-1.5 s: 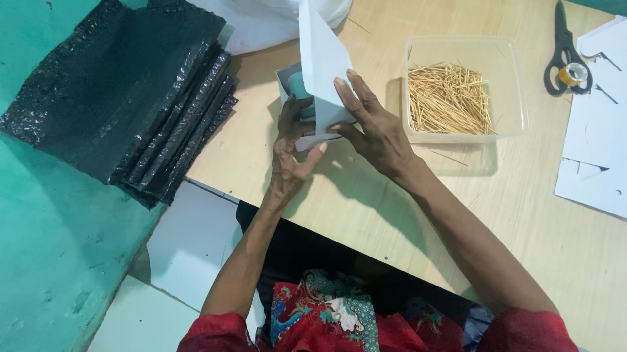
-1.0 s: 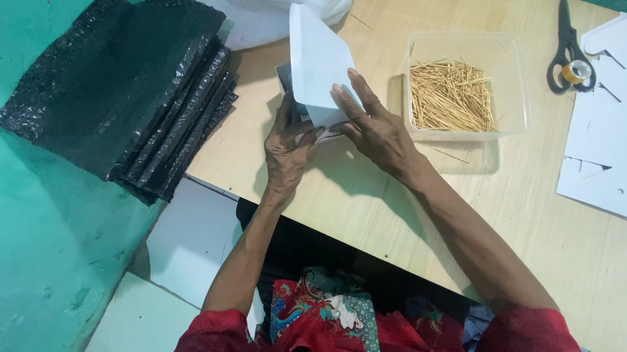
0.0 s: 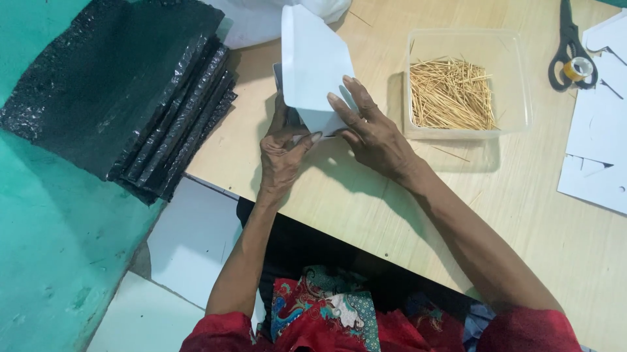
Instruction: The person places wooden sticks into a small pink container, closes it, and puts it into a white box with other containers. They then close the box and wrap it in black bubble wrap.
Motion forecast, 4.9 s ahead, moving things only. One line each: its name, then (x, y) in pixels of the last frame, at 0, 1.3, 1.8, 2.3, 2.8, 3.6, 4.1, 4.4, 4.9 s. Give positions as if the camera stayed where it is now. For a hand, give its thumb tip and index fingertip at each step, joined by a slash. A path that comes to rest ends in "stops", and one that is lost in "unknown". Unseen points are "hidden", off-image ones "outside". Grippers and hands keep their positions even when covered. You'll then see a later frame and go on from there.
white cardboard box: (313, 84) (311, 92) (334, 101) (353, 100) (365, 98) (363, 109) (365, 108) (362, 103) (362, 102)
left hand: (326, 129)/(319, 128) (297, 121)/(274, 91) (329, 142)/(307, 117) (281, 92)/(284, 86) (301, 147)/(323, 155) (311, 112)/(325, 96) (322, 106)/(346, 96) stops
right hand: (335, 130)/(325, 100) (344, 132)/(352, 89) (372, 111)/(378, 82) (360, 129)/(402, 94) (402, 94)/(431, 65) (437, 109)/(438, 84) (354, 151)/(354, 148) (360, 141)/(362, 129) (358, 133)/(370, 135)

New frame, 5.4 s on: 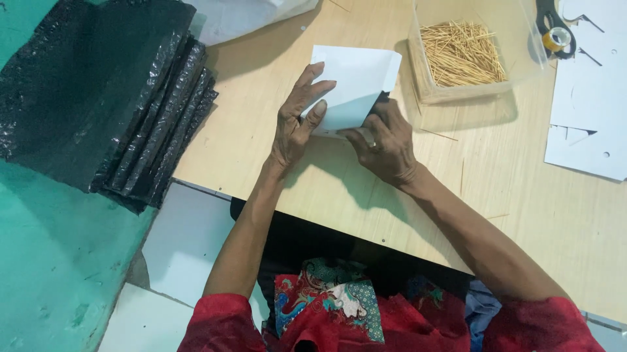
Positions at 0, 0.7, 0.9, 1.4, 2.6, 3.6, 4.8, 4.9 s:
white cardboard box: (351, 90) (354, 90) (356, 91) (355, 89) (350, 92) (354, 79) (357, 73) (358, 72)
left hand: (323, 105)/(333, 84) (338, 112)/(338, 85) (339, 112)/(338, 85) (340, 119)/(325, 75) (316, 83)/(315, 52) (361, 113)/(364, 100) (369, 99)/(367, 99) (374, 98)/(370, 97)
right hand: (341, 129)/(360, 121) (350, 134)/(360, 133) (354, 141)/(384, 130) (355, 135)/(357, 113) (389, 124)/(382, 96) (382, 111)/(393, 102) (379, 110)/(375, 101) (377, 110)/(377, 105)

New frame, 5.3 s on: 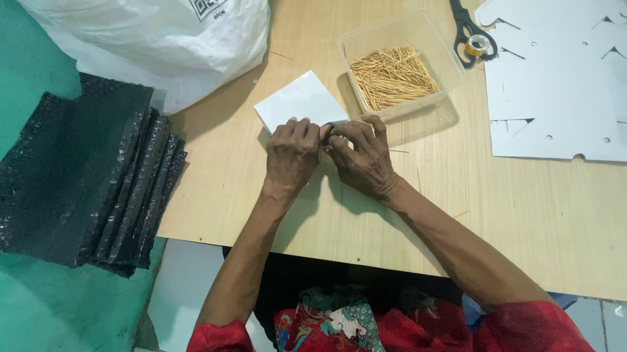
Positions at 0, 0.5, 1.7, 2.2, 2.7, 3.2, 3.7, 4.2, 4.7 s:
white cardboard box: (302, 110) (303, 108) (302, 107) (303, 109) (296, 118) (297, 116) (293, 116) stops
left hand: (328, 127)/(313, 136) (330, 128)/(312, 135) (337, 121)/(318, 134) (333, 128)/(318, 134) (300, 144)/(303, 137) (286, 161)/(255, 119) (280, 156)/(263, 128) (284, 172)/(289, 155) (300, 171)/(299, 169)
right hand: (323, 144)/(329, 142) (339, 137)/(356, 134) (347, 133)/(345, 147) (362, 129)/(354, 119) (341, 135)/(326, 134) (295, 145)/(281, 142) (287, 142)/(280, 142) (289, 139)/(282, 147) (281, 144)/(279, 144)

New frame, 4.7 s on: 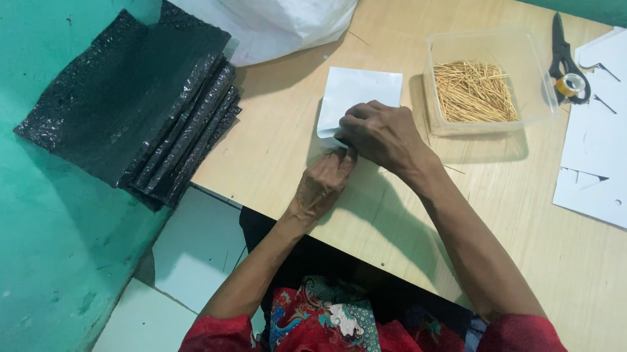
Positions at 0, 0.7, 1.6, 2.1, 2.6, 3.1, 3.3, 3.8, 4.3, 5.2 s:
white cardboard box: (359, 106) (372, 104) (371, 106) (373, 112) (368, 120) (371, 123) (370, 125) (373, 134) (378, 136) (378, 138)
left hand: (350, 161)/(349, 159) (345, 155)/(342, 154) (344, 135)/(340, 116) (343, 90)/(336, 76) (332, 82)/(345, 70) (347, 98)/(353, 74) (345, 101)/(357, 79) (355, 109)/(357, 77) (349, 103)/(358, 83) (356, 104)/(354, 80)
right hand: (344, 129)/(341, 128) (342, 124)/(344, 121) (369, 151)/(356, 128) (357, 168)/(359, 138) (391, 143)/(419, 108) (408, 132)/(417, 102) (409, 135)/(414, 103) (418, 136)/(419, 98) (431, 136)/(418, 93) (427, 140)/(423, 95)

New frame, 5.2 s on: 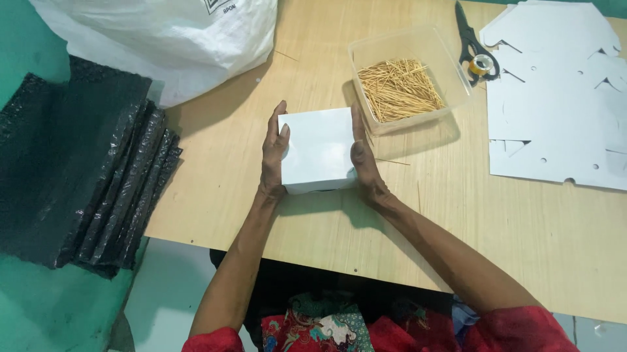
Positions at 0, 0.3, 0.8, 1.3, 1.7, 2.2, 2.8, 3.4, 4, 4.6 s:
white cardboard box: (317, 151) (317, 148) (316, 147) (314, 146) (308, 145) (338, 166) (491, 168) (512, 166) (515, 160) (515, 160)
clear plastic tub of wooden sticks: (407, 81) (407, 81) (407, 81) (407, 81) (407, 81) (407, 81) (407, 81) (407, 81) (407, 81) (398, 72)
left hand: (287, 125)/(283, 99) (278, 123)/(281, 98) (277, 123)/(275, 100) (279, 131)/(268, 110) (291, 142)/(278, 114) (339, 176)/(317, 138) (510, 159)/(487, 121) (521, 153)/(500, 117) (456, 143)/(450, 139) (382, 109)/(373, 120)
right hand: (360, 145)/(350, 102) (359, 152)/(350, 104) (359, 155)/(348, 104) (342, 158)/(351, 103) (342, 156)/(350, 105) (407, 173)/(394, 125) outside/(610, 139) outside/(605, 130) (557, 157)/(595, 138) (427, 121)/(427, 96)

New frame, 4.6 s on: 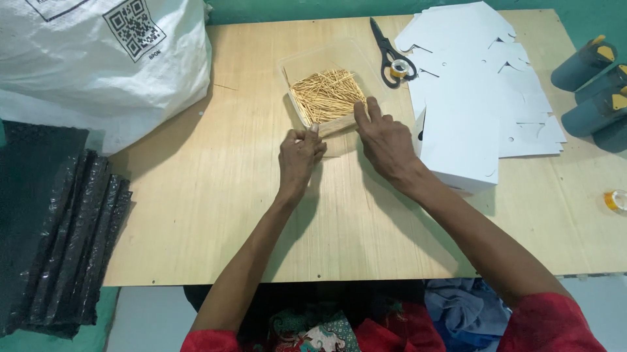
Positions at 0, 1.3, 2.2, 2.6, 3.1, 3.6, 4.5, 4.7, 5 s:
clear plastic tub of wooden sticks: (328, 90) (318, 26) (324, 18) (307, 38) stops
black bubble wrap sheet: (29, 215) (29, 215) (29, 215) (29, 215) (29, 215) outside (240, 166) (251, 116) (216, 114)
left hand: (319, 124)/(317, 135) (292, 43)/(294, 48) (302, 60)/(304, 59) (300, 111)/(301, 100) (139, 153)/(110, 136) (2, 197)/outside (259, 148)/(248, 147) (240, 134)/(246, 141) (112, 173)/(135, 172)
right hand: (365, 129)/(360, 106) (326, 67)/(329, 32) (335, 75)/(338, 22) (312, 101)/(318, 86) (200, 164)/(193, 145) (122, 198)/(122, 183) (278, 172)/(275, 170) (265, 168)/(284, 150) (331, 96)/(341, 109)

